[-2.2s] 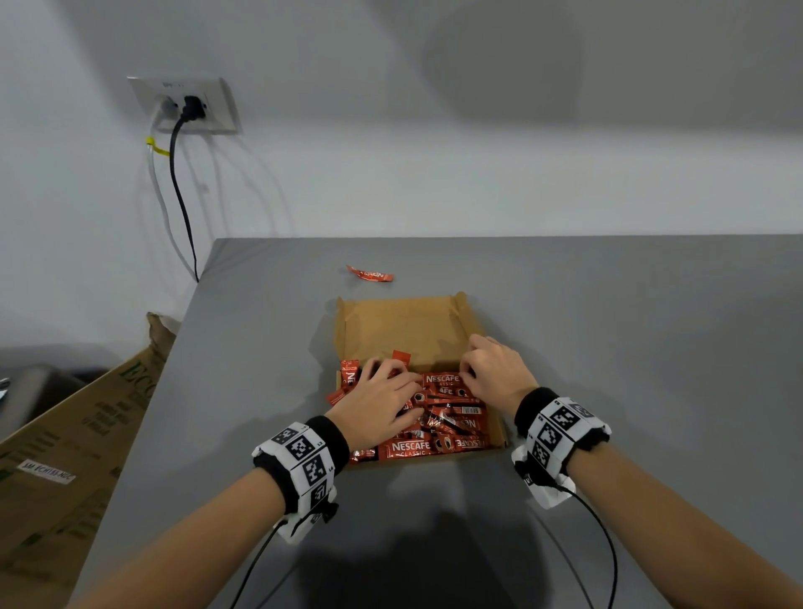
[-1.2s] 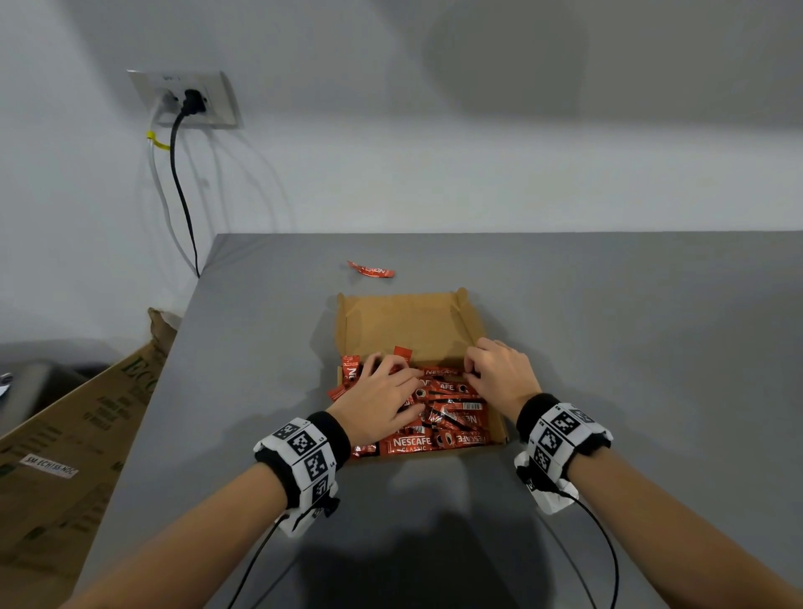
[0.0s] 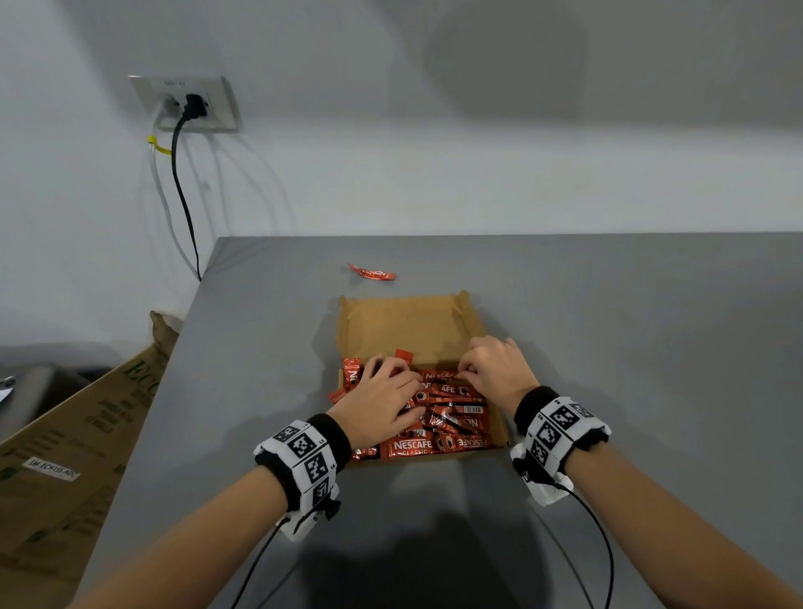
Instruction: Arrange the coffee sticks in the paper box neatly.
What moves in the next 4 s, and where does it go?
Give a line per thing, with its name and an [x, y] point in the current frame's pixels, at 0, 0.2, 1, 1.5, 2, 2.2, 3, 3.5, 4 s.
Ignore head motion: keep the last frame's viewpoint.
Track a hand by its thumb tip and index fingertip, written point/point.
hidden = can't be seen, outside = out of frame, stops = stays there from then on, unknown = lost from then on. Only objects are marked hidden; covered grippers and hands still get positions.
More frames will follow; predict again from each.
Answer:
right hand: [455, 368]/[458, 369] [456, 367]/[459, 369] [452, 389]/[458, 382] [461, 380]/[465, 381] [462, 373]/[464, 374] [460, 373]/[455, 368] [450, 374]/[450, 368] [458, 367]/[451, 363] [460, 368]/[462, 364]

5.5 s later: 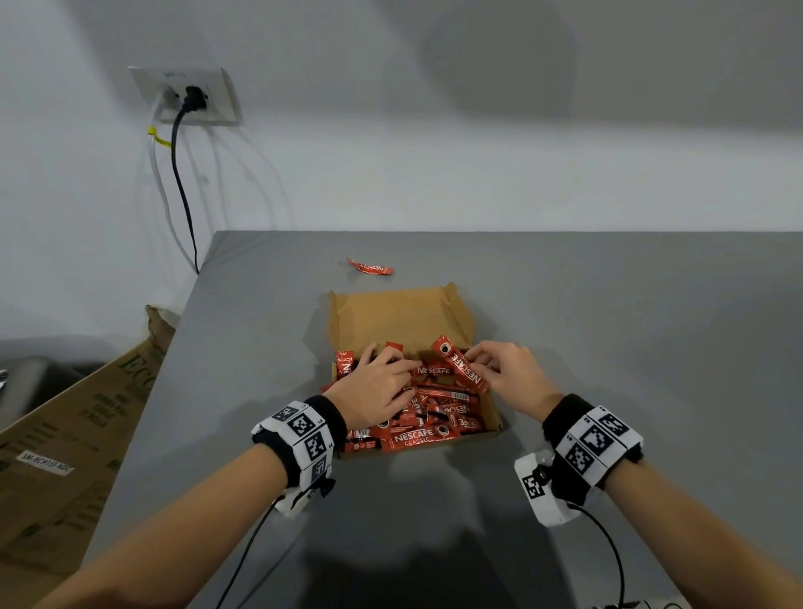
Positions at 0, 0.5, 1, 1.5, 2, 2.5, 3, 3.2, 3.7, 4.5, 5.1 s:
red Nescafe coffee stick: [460, 363] [456, 352] [468, 356] [446, 368] [438, 372] [440, 374] [436, 370] [436, 370] [436, 370] hidden hidden
red Nescafe coffee stick: hidden hidden hidden hidden hidden [444, 393] [443, 392] [443, 392] [445, 389] [456, 353] [451, 363]
right hand: [470, 364]/[462, 359] [454, 364]/[457, 333] [468, 343]/[463, 351] [449, 363]/[449, 359] [445, 373]/[449, 365] [453, 369]/[462, 365] [440, 392]/[439, 374] [440, 390]/[437, 372] [453, 376]/[446, 378] [453, 355]/[456, 348] [459, 361]/[469, 358]

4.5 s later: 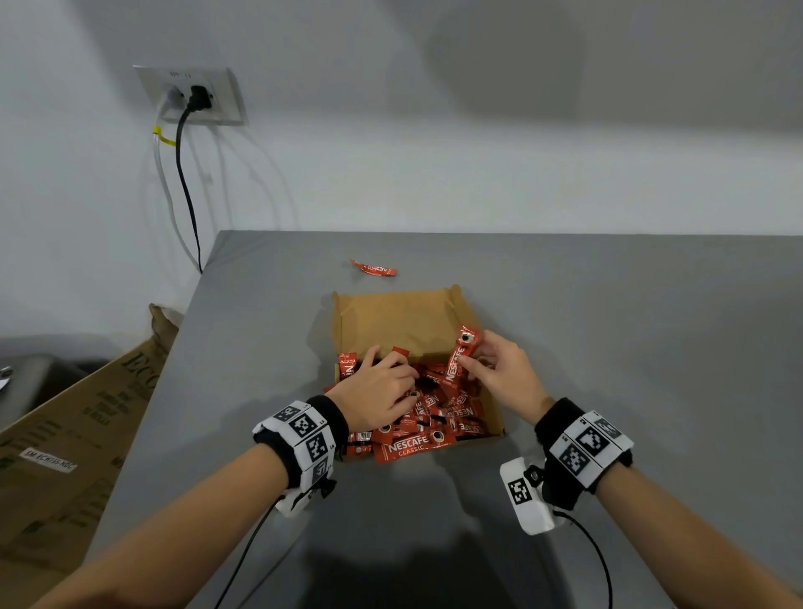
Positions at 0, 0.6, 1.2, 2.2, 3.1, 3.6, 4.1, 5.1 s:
red Nescafe coffee stick: [460, 357] [455, 367] [445, 375] [446, 376] [450, 375] [450, 377] [450, 377] hidden
left hand: [420, 396]/[413, 393] [420, 396]/[412, 392] [419, 396]/[413, 392] [418, 400]/[419, 386] [419, 403]/[430, 373] [419, 406]/[432, 375] [419, 406]/[432, 376] [420, 410]/[425, 387]
right hand: [457, 358]/[460, 351] [463, 364]/[473, 362] [457, 387]/[453, 386] [464, 388]/[475, 367] [468, 383]/[477, 373] [466, 383]/[476, 375] [467, 380]/[476, 374] [452, 385]/[463, 373]

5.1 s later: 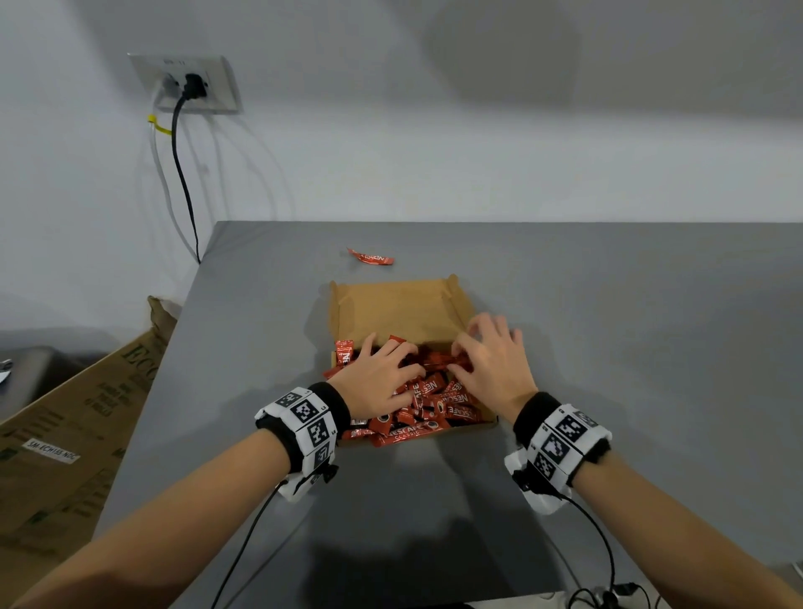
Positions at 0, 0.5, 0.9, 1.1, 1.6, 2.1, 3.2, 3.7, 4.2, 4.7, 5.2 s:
red Nescafe coffee stick: hidden hidden [456, 356] [469, 348] [461, 351] [476, 350] [446, 372] [445, 370] [443, 365] [442, 367] [442, 372]
right hand: [449, 369]/[459, 357] [432, 385]/[435, 379] [479, 358]/[486, 355] [488, 351]/[489, 333] [459, 350]/[465, 343] [473, 344]/[473, 352] [467, 368]/[461, 363] [476, 372]/[469, 372] [479, 381]/[472, 379] [455, 366]/[459, 363] [451, 363]/[454, 362]

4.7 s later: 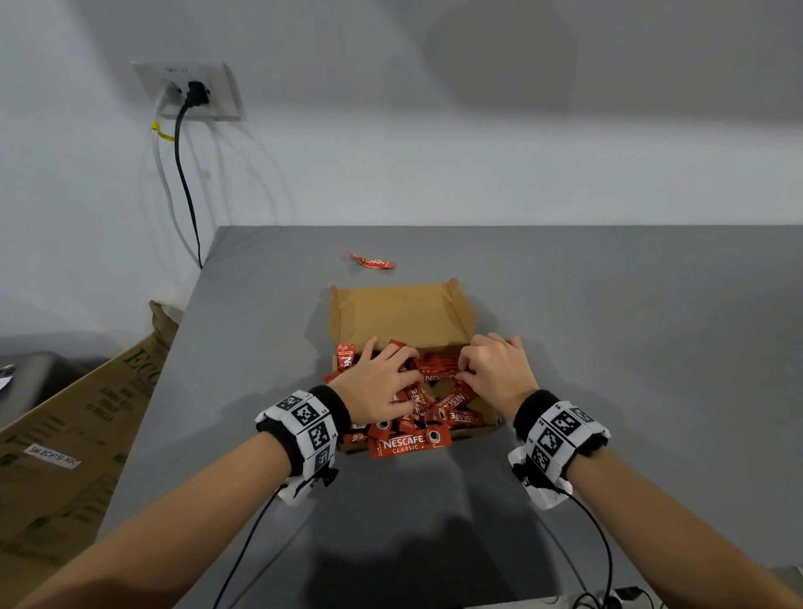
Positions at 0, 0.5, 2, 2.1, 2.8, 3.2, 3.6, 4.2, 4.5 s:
red Nescafe coffee stick: [453, 401] [453, 401] [452, 400] [452, 398] [441, 371] [455, 366] [448, 369] [444, 365] [439, 375]
left hand: [418, 403]/[421, 381] [418, 402]/[420, 378] [418, 403]/[421, 378] [418, 402]/[422, 379] [418, 404]/[423, 377] [420, 404]/[421, 378] [416, 402]/[417, 372] [416, 401]/[411, 380] [416, 403]/[403, 387]
right hand: [456, 369]/[461, 366] [453, 366]/[455, 365] [457, 395]/[443, 377] [462, 390]/[449, 374] [449, 385]/[459, 374] [440, 395]/[445, 357] [430, 375]/[447, 334] [454, 355]/[458, 353] [445, 377]/[456, 373]

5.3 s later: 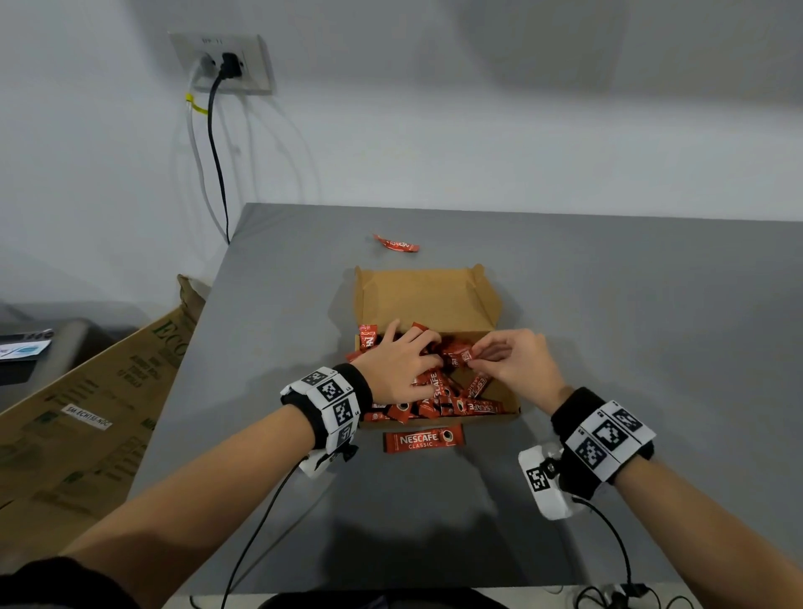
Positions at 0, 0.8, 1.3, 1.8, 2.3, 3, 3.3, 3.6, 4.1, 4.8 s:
red Nescafe coffee stick: [477, 385] [477, 385] [477, 385] [475, 387] [473, 355] [467, 360] [471, 357] [472, 359] [466, 358] [459, 353]
right hand: [468, 365]/[469, 359] [482, 361]/[479, 367] [477, 367]/[480, 365] [474, 381]/[468, 379] [482, 353]/[484, 349] [472, 361]/[473, 357] [478, 362]/[480, 358] [474, 373]/[481, 353] [481, 362]/[477, 357] [480, 370]/[468, 367]

